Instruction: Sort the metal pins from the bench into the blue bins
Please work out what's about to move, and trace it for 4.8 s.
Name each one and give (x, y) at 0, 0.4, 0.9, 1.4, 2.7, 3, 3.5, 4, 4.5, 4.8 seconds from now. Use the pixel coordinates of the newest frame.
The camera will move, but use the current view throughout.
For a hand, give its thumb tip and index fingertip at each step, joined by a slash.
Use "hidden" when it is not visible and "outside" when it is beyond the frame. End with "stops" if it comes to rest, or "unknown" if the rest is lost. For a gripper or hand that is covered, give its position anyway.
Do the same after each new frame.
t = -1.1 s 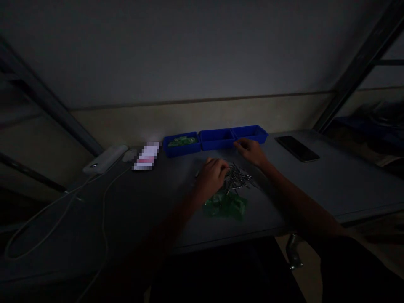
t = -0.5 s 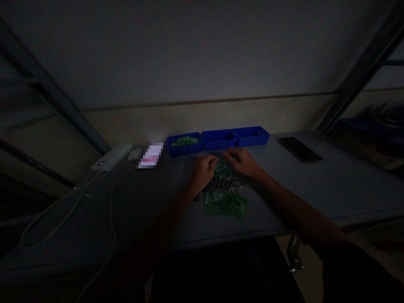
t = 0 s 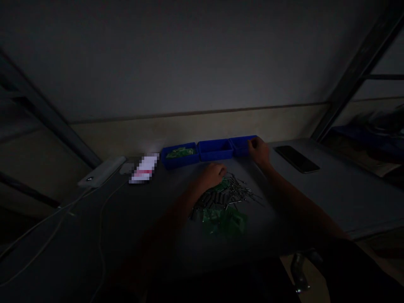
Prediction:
thin metal pin: (247, 142) (241, 149) hidden hidden hidden hidden hidden hidden hidden hidden
thin metal pin: hidden hidden (217, 172) (216, 171) (242, 148) hidden hidden hidden hidden hidden
thin metal pin: hidden hidden hidden hidden hidden hidden hidden (218, 169) (222, 169) (242, 148)
left hand: (225, 171)/(227, 172) (228, 174)/(229, 175) (214, 173)/(216, 169) (211, 169)/(212, 167) (217, 179)/(216, 181) (221, 176)/(223, 177) (216, 175)/(216, 177) (214, 169)/(214, 173) (219, 174)/(220, 177) (219, 181)/(222, 181)
right hand: (248, 141)/(249, 143) (242, 148)/(241, 148) (230, 161)/(229, 157) (221, 174)/(220, 175) (248, 146)/(249, 143) (231, 164)/(231, 163) (224, 170)/(224, 174) (222, 170)/(225, 176) (225, 166)/(228, 174) (246, 147)/(246, 149)

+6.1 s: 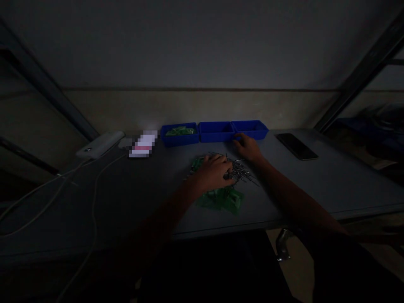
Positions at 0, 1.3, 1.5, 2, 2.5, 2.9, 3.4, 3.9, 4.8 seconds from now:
thin metal pin: hidden (215, 149) (218, 146) (238, 132) (244, 132) hidden hidden hidden hidden
thin metal pin: hidden hidden hidden hidden hidden (216, 149) (218, 147) (227, 140) (243, 132)
left hand: (234, 180)/(229, 174) (211, 142)/(211, 146) (214, 146)/(213, 151) (214, 152)/(215, 152) (217, 158)/(217, 159) (212, 149)/(213, 154) (214, 150)/(216, 152) (208, 157)/(213, 156) (204, 158)/(209, 157)
right hand: (234, 141)/(234, 137) (219, 153)/(219, 154) (222, 146)/(223, 150) (239, 132)/(239, 136) (246, 131)/(248, 127) (219, 153)/(218, 150) (220, 148)/(221, 153) (229, 140)/(232, 148) (246, 131)/(249, 126)

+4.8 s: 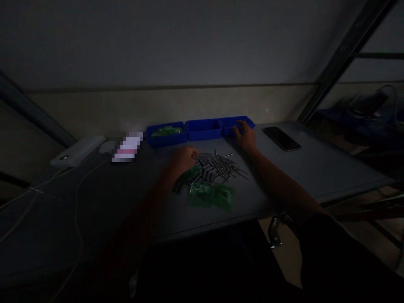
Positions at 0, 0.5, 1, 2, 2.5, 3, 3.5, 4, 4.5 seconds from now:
thin metal pin: hidden hidden hidden (205, 148) (206, 145) (232, 127) (234, 128) hidden hidden
left hand: (194, 157)/(199, 155) (204, 159)/(205, 161) (203, 161)/(206, 162) (201, 148)/(204, 147) (201, 146)/(203, 149) (205, 157)/(206, 158) (204, 149)/(205, 149) (203, 150)/(205, 150) (204, 152)/(206, 153)
right hand: (234, 127)/(236, 122) (219, 136)/(220, 131) (208, 151)/(206, 151) (206, 155)/(205, 156) (207, 144)/(211, 151) (235, 127)/(236, 129) (236, 128)/(238, 124) (237, 133)/(238, 133) (234, 142)/(234, 143)

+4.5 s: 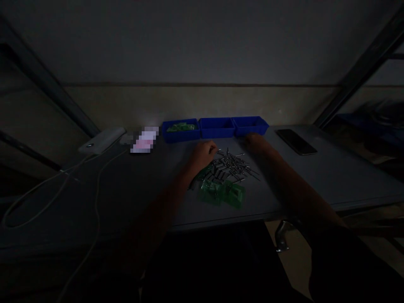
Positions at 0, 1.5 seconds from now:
right hand: (246, 142)/(245, 144) (229, 121)/(230, 121)

